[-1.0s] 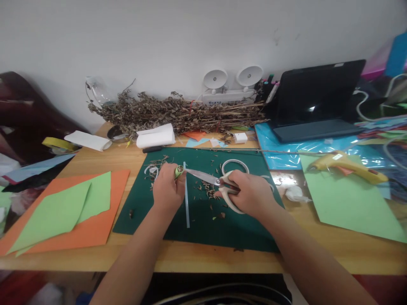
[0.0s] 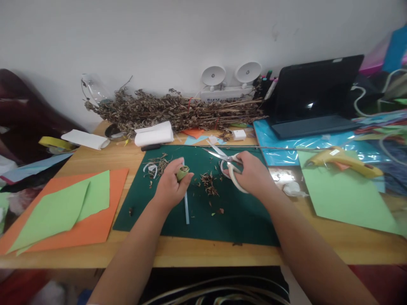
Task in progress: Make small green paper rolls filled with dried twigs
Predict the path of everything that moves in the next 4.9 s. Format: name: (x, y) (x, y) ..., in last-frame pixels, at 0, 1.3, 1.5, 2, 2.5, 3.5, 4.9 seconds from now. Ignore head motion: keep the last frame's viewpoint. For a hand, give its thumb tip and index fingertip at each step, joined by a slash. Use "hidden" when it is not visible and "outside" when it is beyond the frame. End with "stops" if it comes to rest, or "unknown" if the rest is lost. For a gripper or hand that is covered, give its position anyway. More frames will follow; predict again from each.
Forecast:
green paper roll: (182, 173) (186, 203) (203, 204) (208, 203) (208, 205) (205, 205) (209, 211)
white-handled scissors: (229, 161) (250, 158) stops
left hand: (190, 175)/(187, 169) (171, 178)/(189, 183) (198, 202)/(211, 204) (208, 211)/(215, 209) (210, 212)/(216, 211) (212, 215)/(217, 211) (219, 221)/(215, 214)
right hand: (226, 171)/(235, 164) (201, 185)/(205, 175) (206, 178)/(209, 176) (209, 169)/(210, 169) (213, 172)/(210, 171) (212, 229)/(210, 211) (212, 228)/(213, 221)

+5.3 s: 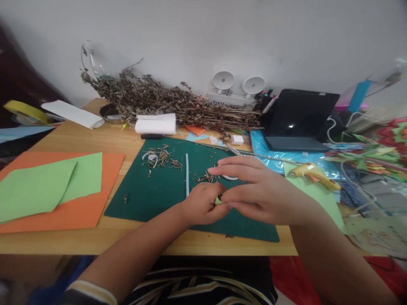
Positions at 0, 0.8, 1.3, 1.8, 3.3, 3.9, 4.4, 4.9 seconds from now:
translucent hot glue stick: (187, 182) (187, 182) (187, 182) (187, 182) (326, 131) hidden hidden (313, 165)
left hand: (233, 204)/(225, 201) (234, 202)/(223, 202) (233, 203)/(225, 204) (231, 205)/(223, 208) (232, 204)/(222, 207) (232, 205)/(232, 202) (228, 203)/(244, 197) (233, 206)/(229, 205)
right hand: (232, 200)/(226, 203) (234, 194)/(228, 196) (238, 178)/(236, 181) (175, 184)/(178, 176) unknown

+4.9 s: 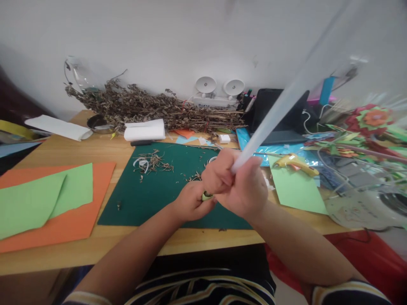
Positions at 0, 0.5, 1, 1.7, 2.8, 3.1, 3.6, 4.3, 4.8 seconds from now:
translucent hot glue stick: (249, 150) (257, 157) (250, 154) (248, 152) (262, 168) (249, 169) (261, 173) (274, 175) (252, 185)
right hand: (265, 153)/(238, 186) (280, 157)/(247, 188) (256, 159)/(232, 189) (268, 147)/(241, 184) (274, 157)/(248, 190) (275, 164)/(247, 193) (288, 164)/(255, 196) (309, 150)/(265, 193) (277, 175)/(251, 202)

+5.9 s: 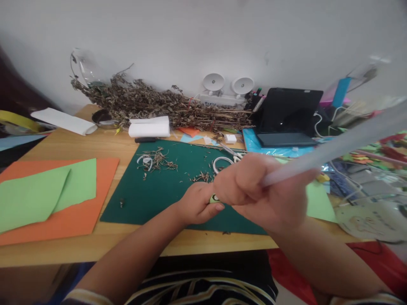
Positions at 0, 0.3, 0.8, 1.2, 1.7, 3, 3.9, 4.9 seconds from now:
green paper roll: (214, 199) (214, 199) (215, 198) (217, 199) (214, 199) (166, 171) (173, 172) (176, 170)
translucent hot glue stick: (278, 175) (277, 177) (278, 177) (282, 176) (284, 178) (202, 165) (212, 172) (212, 172)
left hand: (222, 209)/(224, 199) (223, 211)/(222, 202) (224, 208)/(223, 201) (224, 208)/(222, 203) (224, 209)/(224, 200) (163, 150)/(164, 153) (163, 151)/(165, 153) (161, 150)/(160, 150)

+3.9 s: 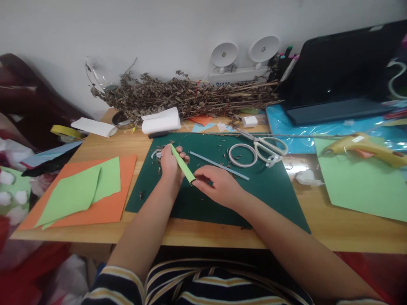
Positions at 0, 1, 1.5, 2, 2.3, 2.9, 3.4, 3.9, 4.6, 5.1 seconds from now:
green paper roll: (183, 165) (186, 163) (185, 164) (185, 164) (184, 166) (181, 164) (189, 150) (199, 177) (197, 175) (198, 174)
translucent hot glue stick: (219, 165) (219, 165) (219, 165) (219, 165) (220, 165) (223, 158) (291, 124) hidden (207, 121) (196, 124)
left hand: (171, 144)/(173, 146) (169, 143)/(168, 144) (166, 146)/(165, 145) (166, 144)/(165, 144) (168, 140)/(167, 142) (172, 144)/(174, 146) (198, 153)/(188, 141) (219, 178)/(205, 186) (214, 176)/(207, 181) (214, 177)/(205, 182)
right hand: (194, 183)/(194, 182) (202, 177)/(198, 174) (204, 178)/(196, 173) (204, 179)/(196, 170) (220, 169)/(230, 168) (224, 162)/(231, 169) (267, 131)/(261, 138) (221, 144)/(213, 151) (198, 162)/(198, 168) (193, 162)/(195, 167)

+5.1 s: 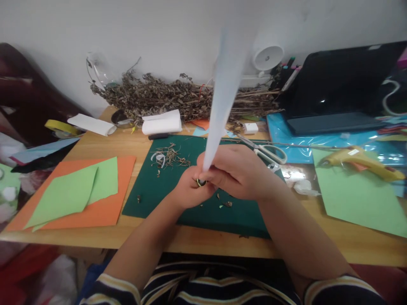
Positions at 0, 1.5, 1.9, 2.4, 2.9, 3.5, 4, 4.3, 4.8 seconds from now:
green paper roll: (200, 181) (201, 180) (200, 179) (201, 178) (200, 178) (204, 181) (205, 195) (205, 192) (204, 196)
translucent hot glue stick: (213, 144) (212, 144) (211, 143) (208, 146) (204, 144) (213, 145) (224, 149) (230, 151) (236, 142)
left hand: (217, 186)/(208, 190) (214, 182)/(207, 189) (212, 182)/(205, 189) (211, 181)/(205, 187) (212, 180)/(205, 187) (207, 204)/(214, 194) (218, 201)/(212, 190) (223, 193)/(212, 183) (221, 162)/(220, 174)

